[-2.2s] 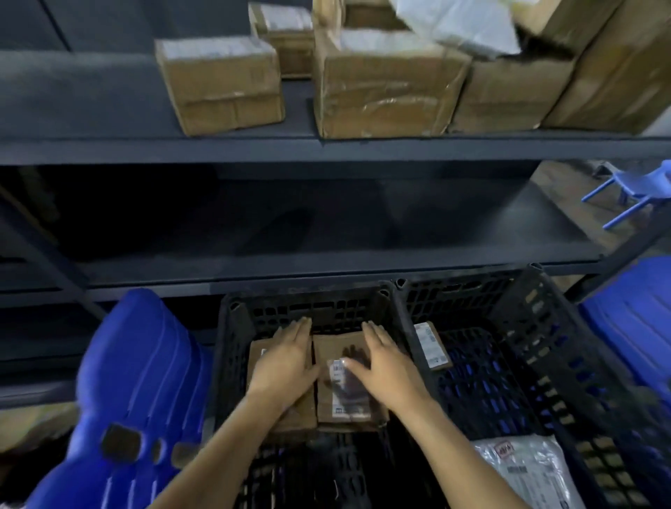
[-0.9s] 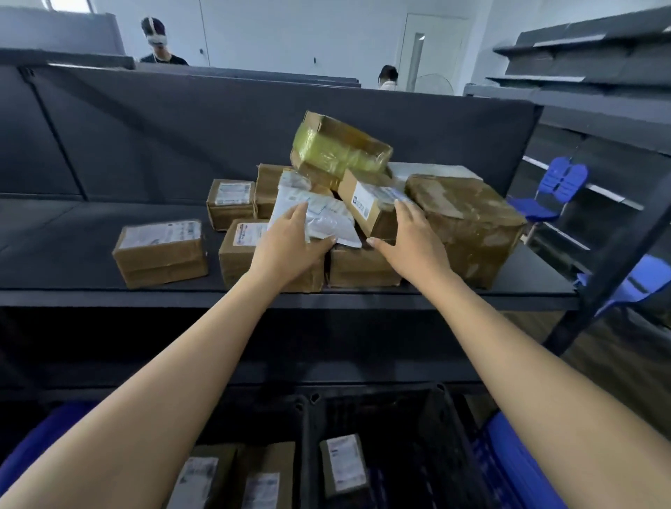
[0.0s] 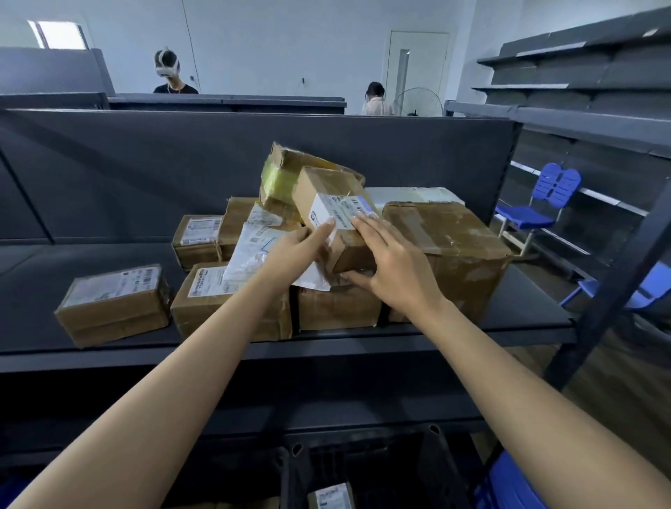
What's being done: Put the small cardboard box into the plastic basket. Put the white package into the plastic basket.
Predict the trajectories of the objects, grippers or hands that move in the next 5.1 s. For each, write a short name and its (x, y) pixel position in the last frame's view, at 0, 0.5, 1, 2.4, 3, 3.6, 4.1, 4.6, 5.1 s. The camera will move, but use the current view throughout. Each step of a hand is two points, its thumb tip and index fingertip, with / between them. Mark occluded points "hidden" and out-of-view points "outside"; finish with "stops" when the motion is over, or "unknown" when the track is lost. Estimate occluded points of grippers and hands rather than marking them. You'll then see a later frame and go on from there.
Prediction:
small cardboard box with blue-marked label: (335, 215) (277, 236) (191, 330) (384, 487) outside hidden hidden (397, 508) (394, 508)
left hand: (334, 218)/(332, 231) (263, 258)/(274, 256) (124, 304)/(147, 311) (352, 490)/(357, 499) outside unknown
right hand: (346, 271)/(359, 216) (330, 260)/(328, 253) (239, 332)/(234, 319) (430, 497)/(426, 498) outside unknown

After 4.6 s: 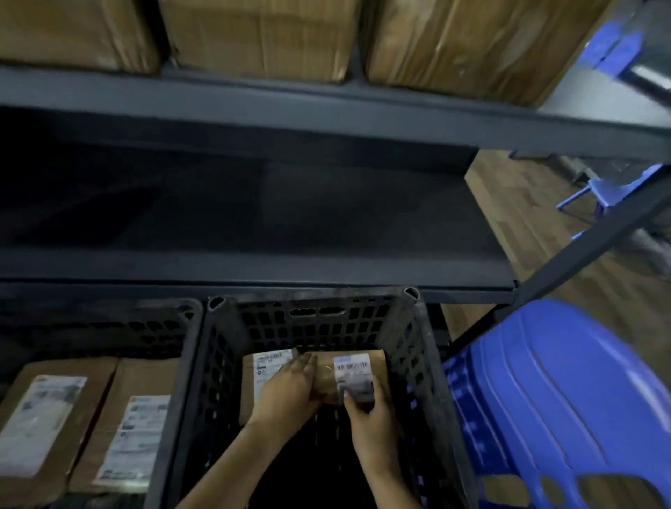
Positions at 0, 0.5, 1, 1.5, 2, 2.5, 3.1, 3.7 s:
white plastic mailer package: outside outside outside outside outside outside hidden (275, 307)
left hand: (326, 384)/(315, 343) (320, 262)/(279, 177) outside outside outside outside unknown
right hand: (344, 389)/(369, 373) (370, 318)/(405, 250) outside outside outside outside unknown

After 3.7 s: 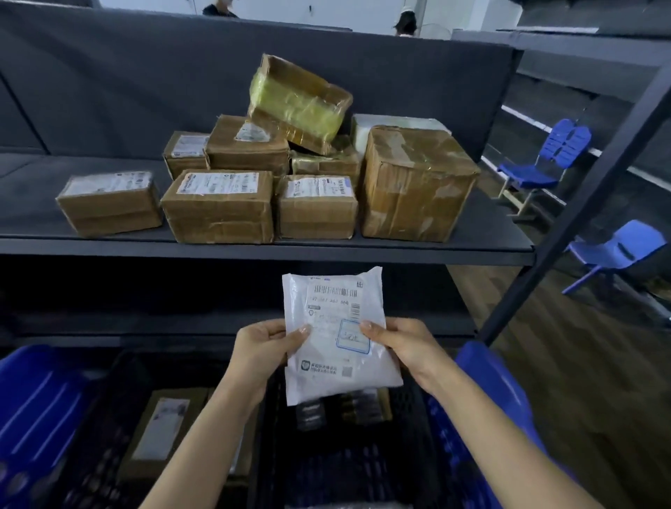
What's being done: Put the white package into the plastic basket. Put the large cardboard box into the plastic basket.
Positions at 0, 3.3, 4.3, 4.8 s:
white plastic mailer package: (338, 334) (310, 464) stops
left hand: (309, 327)/(309, 325) (339, 365)/(309, 329) (401, 189)/(378, 168) (407, 192)/(393, 177)
right hand: (359, 326)/(355, 330) (352, 363)/(370, 329) (435, 195)/(450, 176) (448, 196)/(454, 193)

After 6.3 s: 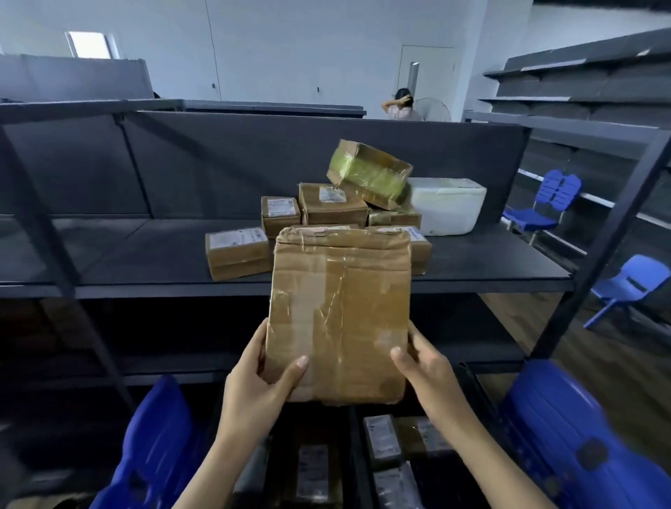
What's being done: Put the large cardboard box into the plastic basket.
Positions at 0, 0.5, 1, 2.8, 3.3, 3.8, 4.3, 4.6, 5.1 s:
large taped cardboard box: (339, 313) (357, 308) (375, 357) (349, 349) (331, 344) (362, 359) (357, 407) (348, 403) (332, 358)
left hand: (309, 362)/(285, 318) (258, 300)/(312, 325) (340, 395)/(301, 328) (255, 373)/(278, 367) unknown
right hand: (387, 355)/(390, 311) (403, 375)/(414, 343) (459, 368)/(405, 355) (421, 375)/(418, 332) (415, 346)/(389, 345) (395, 350)/(386, 331) (347, 357)/(314, 343) (329, 353)/(299, 309) (356, 379)/(352, 357)

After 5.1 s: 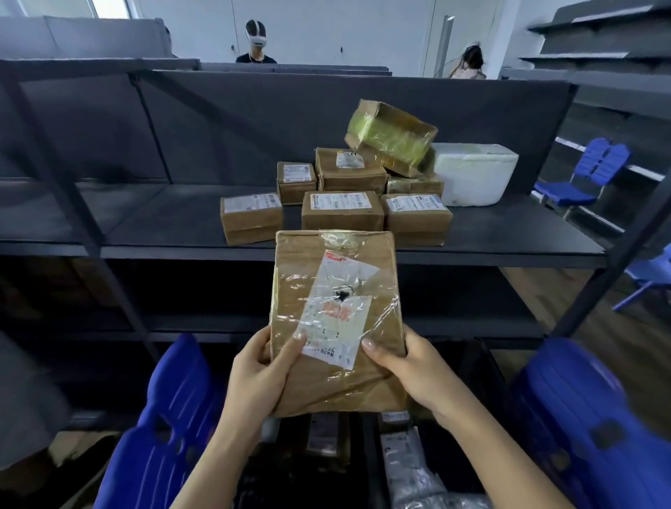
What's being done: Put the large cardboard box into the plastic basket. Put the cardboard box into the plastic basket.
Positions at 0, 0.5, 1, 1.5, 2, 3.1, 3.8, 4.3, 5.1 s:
large taped cardboard box: (338, 321) (318, 359) (269, 454) (256, 496) stops
medium cardboard box with orange-marked label: (342, 211) (342, 211) (342, 211) (342, 211) (342, 211) (342, 211) (342, 211) (342, 218) (330, 223)
left hand: (303, 333)/(302, 327) (279, 353)/(288, 358) (251, 448)/(246, 473) (241, 489)/(239, 500) outside/(252, 508) (273, 444)/(252, 401) (311, 248)/(282, 219) (327, 215)/(306, 218) (294, 231)/(295, 223)
right hand: (362, 344)/(361, 324) (352, 357)/(353, 344) (303, 461)/(307, 463) outside outside (279, 423)/(315, 398) (348, 259)/(377, 238) (365, 221)/(384, 199) (358, 255)/(371, 220)

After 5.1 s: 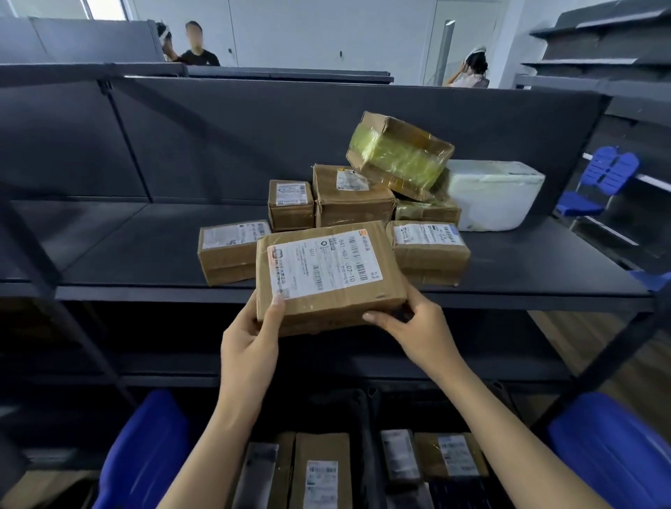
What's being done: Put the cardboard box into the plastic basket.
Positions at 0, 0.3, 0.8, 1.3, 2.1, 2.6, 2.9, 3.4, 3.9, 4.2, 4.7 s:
medium cardboard box with orange-marked label: (329, 276) (328, 316) (315, 340) (362, 326) (345, 415) outside outside outside outside (474, 500) outside
left hand: (281, 297)/(284, 278) (263, 304)/(257, 280) (292, 350)/(308, 350) (330, 387)/(303, 323) (326, 501)/(304, 435) outside outside outside outside outside outside
right hand: (365, 315)/(381, 266) (384, 340)/(387, 295) (390, 341)/(399, 286) (387, 391)/(383, 343) (354, 467)/(358, 441) outside outside outside outside outside outside

